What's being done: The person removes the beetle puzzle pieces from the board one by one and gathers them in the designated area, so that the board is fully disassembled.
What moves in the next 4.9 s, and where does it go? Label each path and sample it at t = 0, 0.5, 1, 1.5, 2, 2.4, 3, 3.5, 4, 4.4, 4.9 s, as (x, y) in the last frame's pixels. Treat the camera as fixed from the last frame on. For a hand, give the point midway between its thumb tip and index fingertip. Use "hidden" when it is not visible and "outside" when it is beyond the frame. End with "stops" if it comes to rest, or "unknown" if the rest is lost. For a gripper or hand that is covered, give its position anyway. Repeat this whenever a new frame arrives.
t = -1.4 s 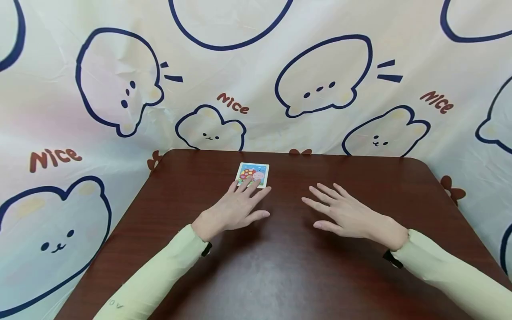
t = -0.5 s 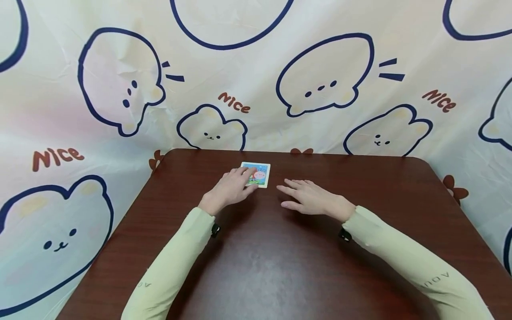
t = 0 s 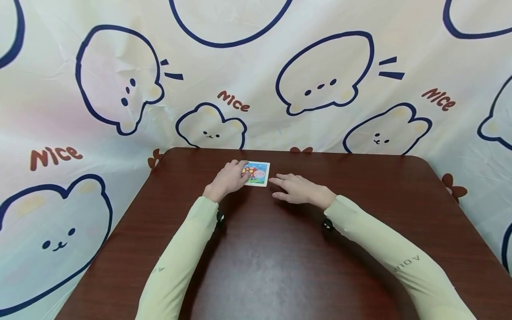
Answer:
beetle puzzle board: (254, 173) (254, 173) (254, 173) (254, 174) (263, 180) (271, 189) (288, 203) stops
blue and red corner puzzle piece: (247, 166) (247, 166) (248, 166) (248, 166) (255, 173) (263, 181) (280, 195) stops
blue sky edge puzzle piece: (255, 166) (255, 166) (256, 166) (255, 166) (263, 173) (272, 181) (288, 194) stops
left hand: (244, 169) (239, 168) (238, 171) (238, 175) (247, 182) (256, 193) (271, 209) (271, 208) (271, 208) (273, 204) (271, 195)
right hand: (266, 188) (263, 185) (259, 184) (259, 184) (268, 190) (277, 195) (295, 212) (297, 207) stops

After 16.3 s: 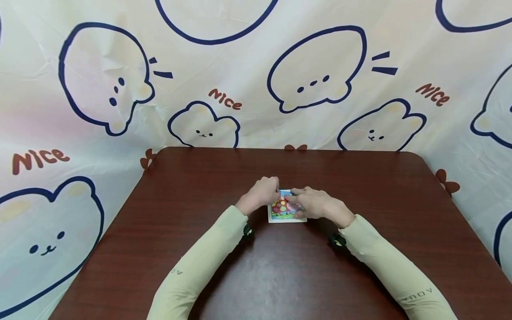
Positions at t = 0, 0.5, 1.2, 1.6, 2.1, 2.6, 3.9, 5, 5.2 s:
blue and red corner puzzle piece: (278, 197) (279, 196) (280, 194) (278, 193) (278, 187) (269, 182) (234, 187) (217, 189) (215, 190)
left hand: (274, 194) (276, 193) (274, 194) (270, 193) (271, 187) (263, 180) (228, 185) (210, 187) (208, 187)

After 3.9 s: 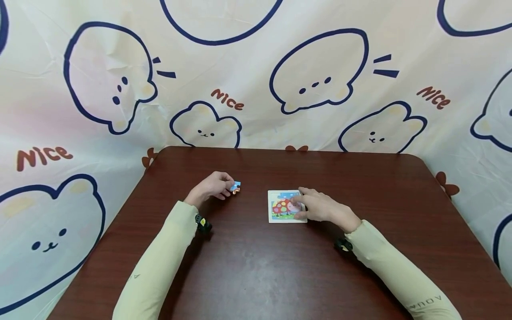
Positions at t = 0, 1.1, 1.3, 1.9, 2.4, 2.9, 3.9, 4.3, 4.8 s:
blue and red corner puzzle piece: (235, 187) (218, 189) stops
left hand: (229, 185) (211, 187) (210, 187) (220, 175) (244, 178) (266, 183) (280, 196) stops

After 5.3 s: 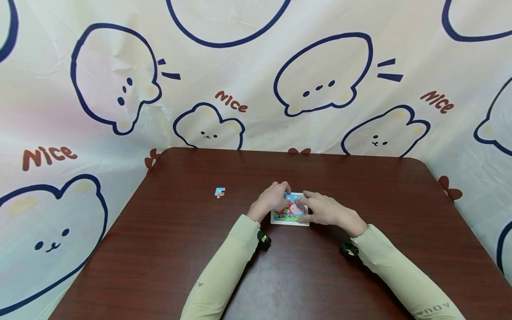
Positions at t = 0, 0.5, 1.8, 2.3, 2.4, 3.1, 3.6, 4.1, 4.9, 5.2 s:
blue sky edge puzzle piece: (290, 198) (290, 198) (290, 198) (290, 199) (290, 198) (290, 196) (283, 191) (266, 188) (253, 187) (248, 187)
left hand: (285, 199) (285, 196) (283, 198) (284, 199) (285, 199) (286, 196) (277, 189) (261, 187) (246, 185) (242, 186)

